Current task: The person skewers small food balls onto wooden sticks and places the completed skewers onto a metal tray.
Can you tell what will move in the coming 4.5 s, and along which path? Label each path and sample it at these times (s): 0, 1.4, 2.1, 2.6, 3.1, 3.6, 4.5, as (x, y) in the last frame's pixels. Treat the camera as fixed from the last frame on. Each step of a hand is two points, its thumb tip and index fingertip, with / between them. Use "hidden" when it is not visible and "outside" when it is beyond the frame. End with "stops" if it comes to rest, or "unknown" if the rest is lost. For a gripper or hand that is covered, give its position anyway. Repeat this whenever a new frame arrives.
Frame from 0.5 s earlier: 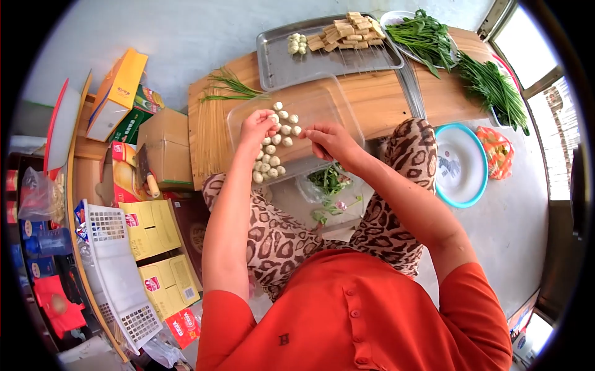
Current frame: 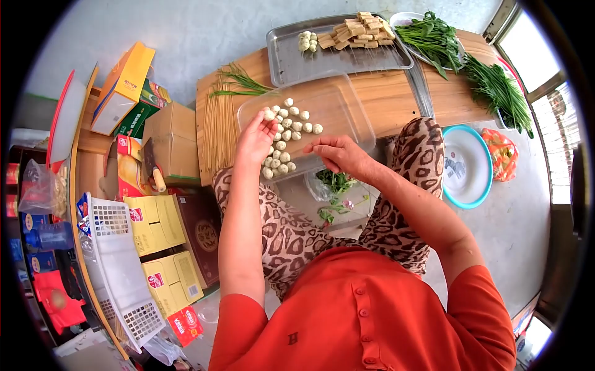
thin wooden skewer: (293, 153) (293, 157) (290, 155) (302, 121) (322, 98) (325, 109) (304, 136)
small pale food ball: (269, 115) (273, 116) (274, 114) (301, 119) (323, 101) (326, 110) (306, 138)
small pale food ball: hidden hidden hidden hidden (297, 135) (300, 139) (277, 113)
left hand: (260, 112)/(266, 111) (264, 112)/(267, 112) (266, 112)/(267, 111) (292, 119)/(295, 111) (291, 125)/(293, 121) (299, 141)/(301, 136) (270, 113)/(275, 113)
right hand: (316, 148)/(307, 154) (314, 152)/(306, 156) (308, 151)/(302, 156) (311, 132)/(304, 136) (328, 116)/(321, 121) (331, 125)/(325, 130) (319, 150)/(314, 157)

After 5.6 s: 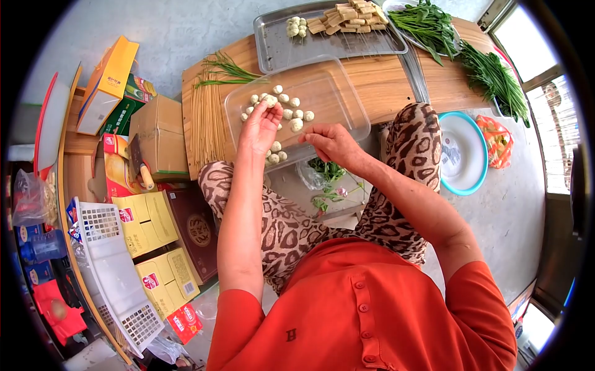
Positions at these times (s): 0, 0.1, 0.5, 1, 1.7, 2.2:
thin wooden skewer: (294, 122) (294, 122) (295, 112) (312, 90) (306, 98) (289, 121)
small pale food ball: (296, 124) (296, 124) (294, 111) (315, 93) (309, 103) (293, 124)
small pale food ball: (270, 101) (272, 101) (288, 103) (310, 85) (304, 93) (285, 117)
small pale food ball: hidden hidden hidden hidden (275, 94) (259, 98)
left hand: (265, 102)/(267, 100) (267, 102)/(269, 100) (278, 103)/(286, 98) (283, 113)/(284, 108) (271, 94)/(273, 92) (251, 96)/(257, 94)
right hand: (309, 137)/(305, 145) (308, 136)/(304, 144) (305, 124)/(299, 130) (321, 107)/(314, 115) (320, 118)/(313, 126) (306, 136)/(300, 144)

